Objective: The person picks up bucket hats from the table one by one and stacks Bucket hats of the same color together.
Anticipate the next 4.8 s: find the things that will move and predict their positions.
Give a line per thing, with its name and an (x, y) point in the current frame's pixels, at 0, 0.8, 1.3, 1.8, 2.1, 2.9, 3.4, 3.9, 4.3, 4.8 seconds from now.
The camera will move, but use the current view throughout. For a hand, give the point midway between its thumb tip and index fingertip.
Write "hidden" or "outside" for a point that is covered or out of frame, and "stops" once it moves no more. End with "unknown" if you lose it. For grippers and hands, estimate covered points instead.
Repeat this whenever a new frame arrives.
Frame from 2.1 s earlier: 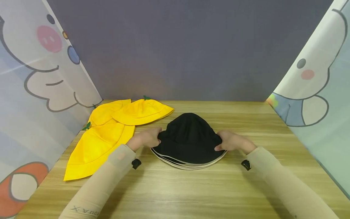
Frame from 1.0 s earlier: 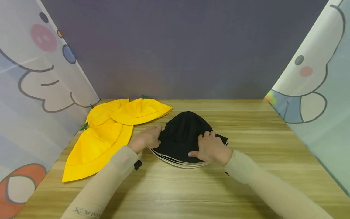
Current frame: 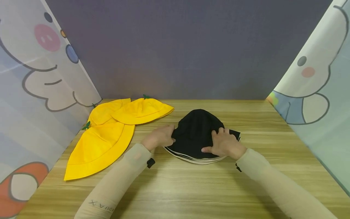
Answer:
stack of black bucket hats: (200, 136) (215, 128) (223, 124) (228, 121) (230, 120) (235, 117) (241, 114) stops
yellow bucket hat with sprout: (144, 111) (144, 111) (144, 111) (144, 111) (145, 110) (147, 111) (148, 111) (155, 113) (162, 114) (172, 117)
left hand: (174, 137) (158, 129) (143, 119) (124, 114) (116, 111) (120, 113) (122, 110) (129, 110) (137, 111) (148, 114)
right hand: (208, 142) (224, 135) (232, 131) (236, 128) (238, 126) (244, 123) (248, 123) (229, 118) (205, 121) (200, 121)

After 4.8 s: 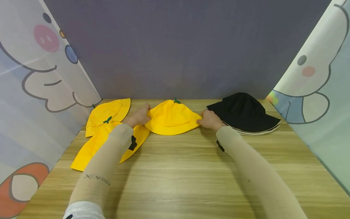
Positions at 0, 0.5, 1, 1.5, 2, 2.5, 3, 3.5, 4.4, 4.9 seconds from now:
yellow bucket hat with sprout: (172, 117) (179, 122) (185, 130) (190, 137) stops
left hand: (148, 114) (155, 117) (160, 125) (164, 133) (164, 138) (176, 147) (174, 147) (155, 132) unknown
right hand: (200, 121) (205, 125) (214, 131) (221, 139) (214, 141) (204, 146) (204, 149) (203, 148) stops

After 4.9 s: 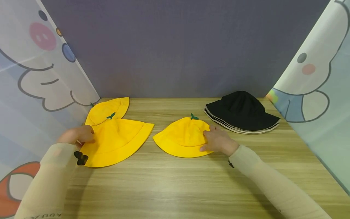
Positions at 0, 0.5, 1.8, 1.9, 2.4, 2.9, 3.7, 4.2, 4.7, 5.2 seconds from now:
yellow bucket hat with sprout: hidden (121, 134) (124, 134) (124, 134) (123, 134) (124, 134) (133, 124) (151, 123) (166, 124) (177, 127)
right hand: (203, 145) (202, 145) (160, 121) (157, 124) (152, 131) (150, 127) (159, 117) (177, 117) (191, 119) (204, 125)

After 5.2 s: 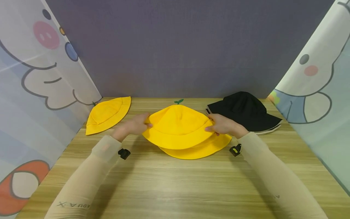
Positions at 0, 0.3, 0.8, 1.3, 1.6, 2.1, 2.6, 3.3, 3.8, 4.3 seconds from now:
yellow bucket hat with sprout: (179, 127) (186, 128) (192, 133) (192, 136) (192, 136) (192, 135) (192, 136) (190, 136) (185, 136) (184, 135)
left hand: (149, 119) (157, 121) (164, 126) (165, 130) (165, 132) (166, 136) (169, 134) (167, 134) (162, 135) (151, 123)
right hand: (206, 125) (214, 128) (221, 132) (220, 133) (219, 135) (218, 135) (220, 133) (203, 140) (198, 141) (197, 141)

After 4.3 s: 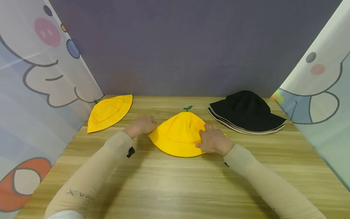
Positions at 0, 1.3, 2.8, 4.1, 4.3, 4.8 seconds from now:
yellow bucket hat with sprout: (109, 111) (112, 109) hidden (141, 119) stops
left hand: (152, 122) (93, 117) unknown
right hand: (199, 141) (199, 142) (203, 141) (177, 117) (170, 111) (162, 110)

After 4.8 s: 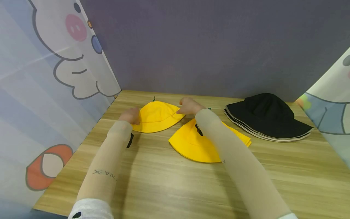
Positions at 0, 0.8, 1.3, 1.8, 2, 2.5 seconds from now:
yellow bucket hat with sprout: (157, 116) (157, 117) (158, 115) (161, 111) (164, 110) (175, 110)
left hand: (134, 119) (134, 122) (134, 119) (137, 113) (138, 112) (147, 112)
right hand: (178, 108) (176, 113) (175, 109) (182, 107) (186, 106) (198, 110)

